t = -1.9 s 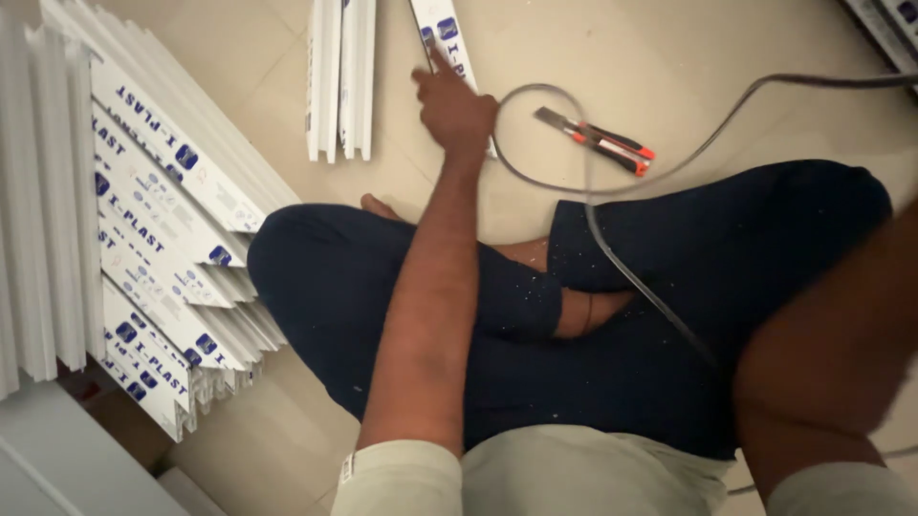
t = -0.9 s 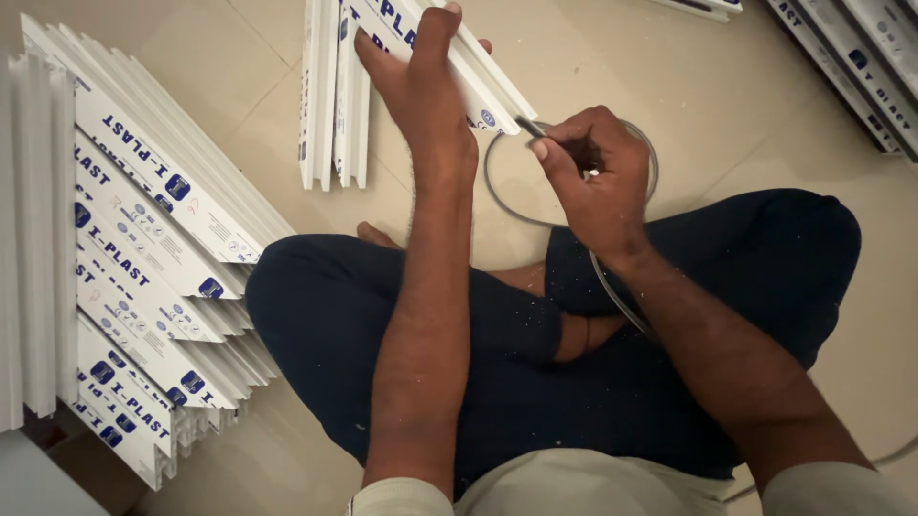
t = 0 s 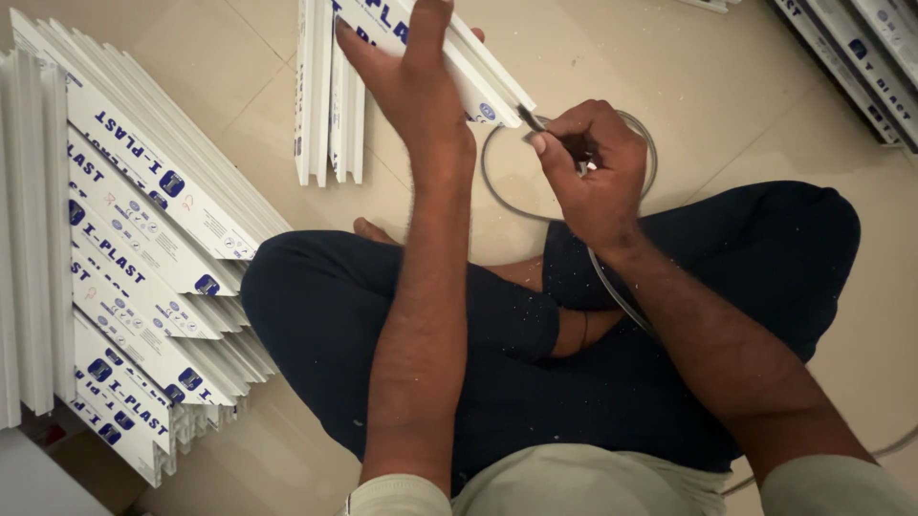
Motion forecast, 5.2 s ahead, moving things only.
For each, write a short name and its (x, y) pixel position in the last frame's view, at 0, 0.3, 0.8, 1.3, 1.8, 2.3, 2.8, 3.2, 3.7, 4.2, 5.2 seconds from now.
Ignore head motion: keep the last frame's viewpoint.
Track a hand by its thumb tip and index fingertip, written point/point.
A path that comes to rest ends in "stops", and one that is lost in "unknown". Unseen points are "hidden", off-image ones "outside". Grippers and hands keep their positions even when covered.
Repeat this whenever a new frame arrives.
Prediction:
white I-PLAST PVC profile: (409, 22) (408, 25) (416, 14) (528, 36) outside outside (659, 65) (662, 71) (666, 67) (660, 50) (591, 49)
orange and black utility knife: (566, 141) (566, 141) (566, 141) (566, 141) (566, 141) (566, 141) (566, 141) (566, 141) (566, 141) (566, 141) (533, 89)
long gray sealing strip: (592, 258) (590, 250) (588, 240) (592, 228) (599, 211) (602, 219) (560, 214) (553, 217) (552, 221) (554, 221) (550, 205)
left hand: (438, 4)/outside (442, 5)/outside outside (535, 36)/outside (557, 42)/outside (563, 48)/outside (497, 87)/(500, 84) (521, 117)/(501, 80) (499, 95)/(515, 63) (521, 98)/(520, 60) (469, 81)/(471, 79)
right hand: (538, 135)/(551, 138) (535, 126)/(547, 129) (509, 140)/(517, 130) (592, 72)/(558, 54) (548, 139)/(568, 69) (587, 77)/(634, 14) (645, 73)/(630, 45) (633, 88)/(627, 49) (610, 92)/(606, 87) (616, 116)/(626, 94) (549, 111)/(541, 83)

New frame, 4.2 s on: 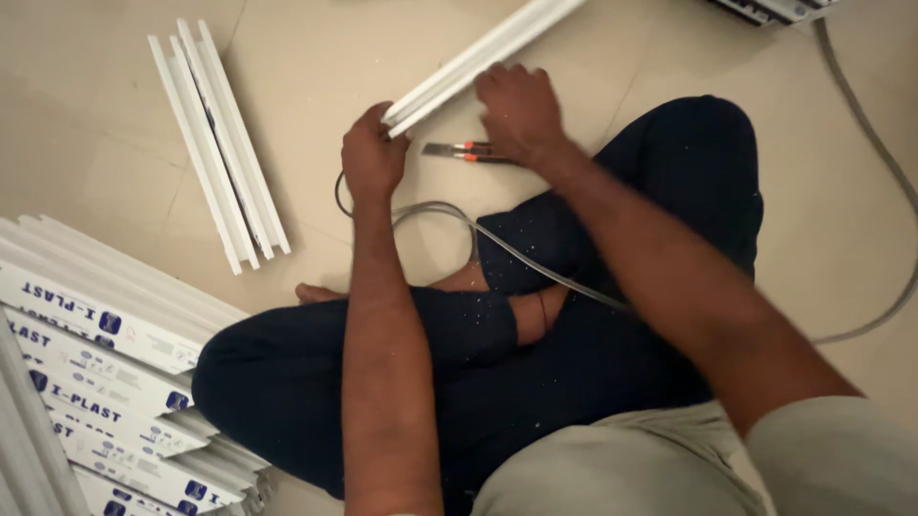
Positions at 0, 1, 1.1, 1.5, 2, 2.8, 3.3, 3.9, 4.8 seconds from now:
white I-PLAST PVC profile: (485, 54) (430, 77) (430, 77) (430, 77) (430, 77) (428, 77) (458, 51) (447, 65) (267, 111)
orange and black utility knife: (478, 151) (399, 128) (393, 132) (387, 139) (374, 140) (431, 164) stops
left hand: (405, 137)/(390, 108) (358, 141)/(361, 139) (357, 141)/(361, 140) (365, 141)/(366, 139) (367, 135)/(365, 143) (392, 122)/(365, 113) (395, 127)/(395, 81) (409, 117)/(383, 73) (309, 89)/(226, 82)
right hand: (488, 118)/(488, 98) (417, 139)/(399, 120) (412, 140)/(395, 122) (413, 145)/(396, 127) (403, 134)/(381, 125) (457, 153)/(429, 113) (431, 119)/(424, 108) (434, 112)/(441, 80) (418, 141)/(414, 103)

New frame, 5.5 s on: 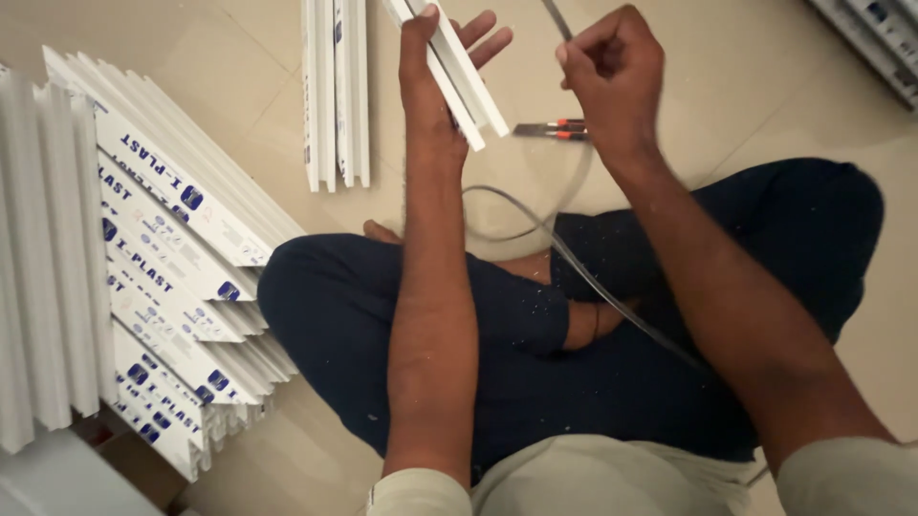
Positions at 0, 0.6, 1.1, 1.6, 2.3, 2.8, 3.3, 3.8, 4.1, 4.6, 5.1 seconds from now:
white I-PLAST PVC profile: (438, 50) (462, 30) (509, 32) (487, 38) (395, 67) (391, 69) (396, 72) (389, 68) (388, 71) (409, 72) (436, 63)
long gray sealing strip: (552, 236) (497, 270) (510, 286) (510, 282) (475, 281) (476, 280) (477, 280) (475, 278) (476, 279) (479, 281) (471, 282)
left hand: (426, 18)/(453, 24) (450, 15)/(491, 32) (514, 47)/(534, 62) (490, 24)/(504, 28) (367, 29)/(398, 21) (365, 36)/(395, 28) (373, 32)/(400, 23) (364, 37)/(393, 24) (367, 41)/(395, 27) (390, 30)/(375, 21) (436, 17)/(438, 19)
right hand: (560, 51)/(578, 54) (560, 97)/(577, 86) (581, 78)/(591, 44) (608, 52)/(606, 58) (492, 135)/(501, 134) (496, 139)/(505, 138) (498, 138)/(504, 136) (498, 135)/(507, 134) (500, 136)/(510, 135) (500, 145)/(516, 139) (515, 155)/(482, 129)

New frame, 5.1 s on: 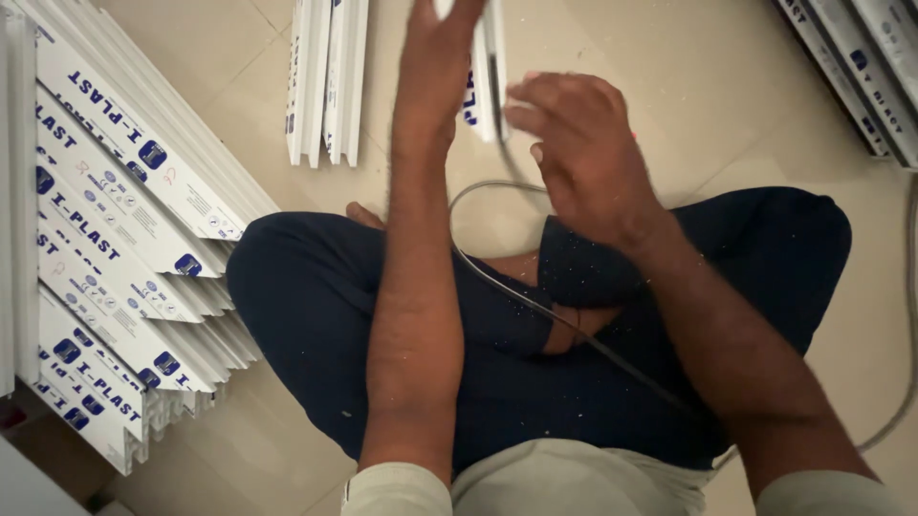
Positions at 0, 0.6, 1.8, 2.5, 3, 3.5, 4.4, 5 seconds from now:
white I-PLAST PVC profile: (482, 29) (586, 14) (653, 23) (671, 62) (670, 48) (667, 48) (659, 53) (636, 32)
orange and black utility knife: (577, 130) (577, 130) (577, 130) (577, 130) (577, 130) (577, 130) (577, 130) (600, 138)
long gray sealing strip: (480, 269) (472, 265) (463, 263) (459, 269) (458, 270) (459, 272) (473, 279) (500, 287)
left hand: outside (577, 16)/(559, 40) (569, 63)/(567, 75) (507, 88)/(521, 69) (510, 87)/(516, 71) (508, 90)/(518, 73) (502, 89)/(513, 86) (523, 81)/(500, 33)
right hand: (543, 141)/(513, 109) (608, 79)/(605, 39) (595, 90)/(605, 43) (616, 74)/(610, 34) (593, 84)/(597, 72) (590, 88)/(610, 69) (618, 141)/(618, 107) (629, 141)/(633, 128)

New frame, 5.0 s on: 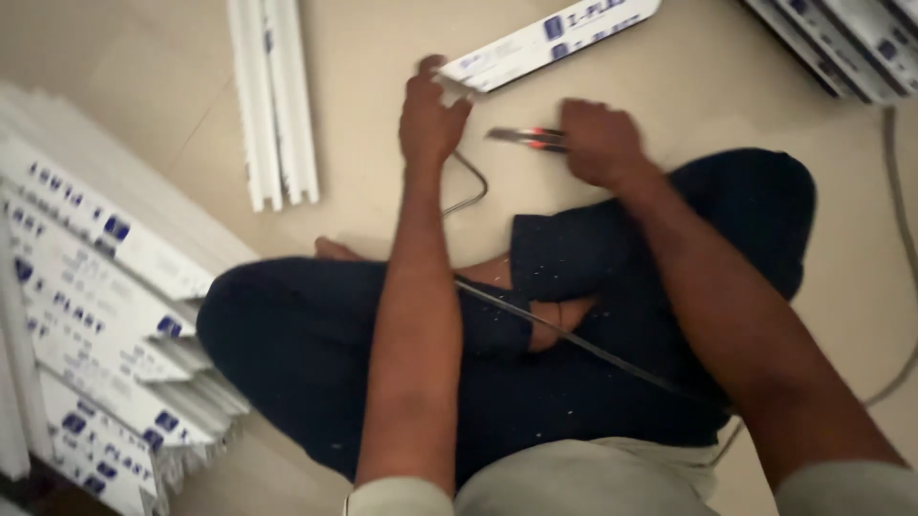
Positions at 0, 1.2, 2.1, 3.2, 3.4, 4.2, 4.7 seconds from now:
white I-PLAST PVC profile: (552, 40) (522, 37) (519, 71) (537, 63) (532, 88) (544, 49) (554, 39)
orange and black utility knife: (545, 139) (426, 100) (439, 194) stops
long gray sealing strip: (488, 298) (534, 291) (525, 234) (525, 234) (519, 245) (511, 255) (511, 255)
left hand: (465, 101)/(436, 62) (427, 89)/(423, 94) (390, 90)/(384, 88) (481, 99)/(483, 82) (487, 113)/(492, 100) (474, 115)/(459, 54) (475, 109)/(461, 46)
right hand: (573, 138)/(574, 125) (480, 103)/(457, 89) (465, 133)/(456, 106) (478, 92)/(486, 33) (469, 125)/(481, 62) (502, 91)/(502, 72) (516, 82)/(533, 59)

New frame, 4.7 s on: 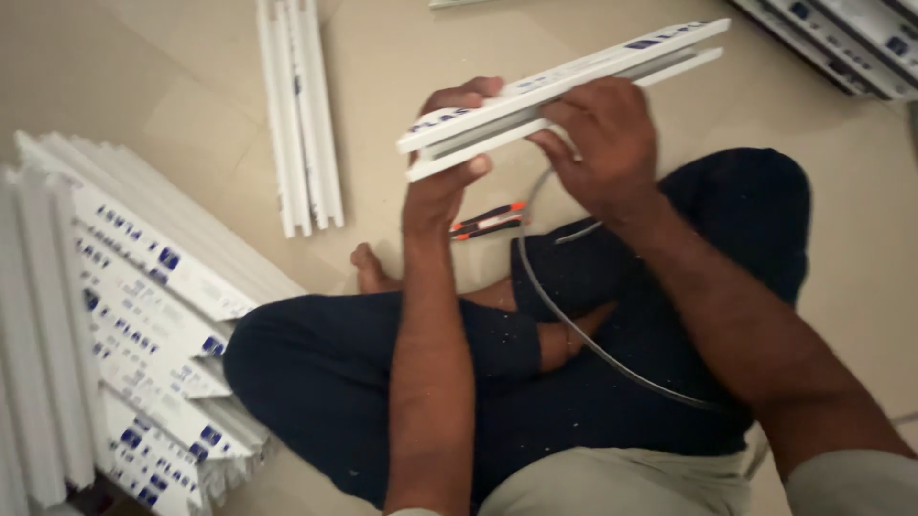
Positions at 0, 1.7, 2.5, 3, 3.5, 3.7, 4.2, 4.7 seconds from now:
white I-PLAST PVC profile: (567, 95) (569, 23) (553, 43) (534, 65) stops
white I-PLAST PVC profile: (316, 112) (316, 112) (370, 145) (409, 142) (512, 123) (523, 119) (541, 119) (295, 127)
long gray sealing strip: (538, 287) (538, 287) (526, 298) (579, 311) (557, 283) (554, 293) (558, 289) (502, 301)
left hand: (490, 166)/(473, 104) (489, 119)/(469, 99) (399, 148)/(343, 143) (409, 154)/(446, 124) (522, 174)/(510, 143) (535, 177)/(518, 140) (537, 195)/(535, 149) (327, 131)/(318, 117)
right hand: (531, 133)/(546, 111) (589, 45)/(580, 10) (515, 208)/(526, 185) (503, 204)/(501, 178) (548, 100)/(541, 81) (569, 101)/(565, 91) (651, 40)/(639, 31) (488, 226)/(496, 223)

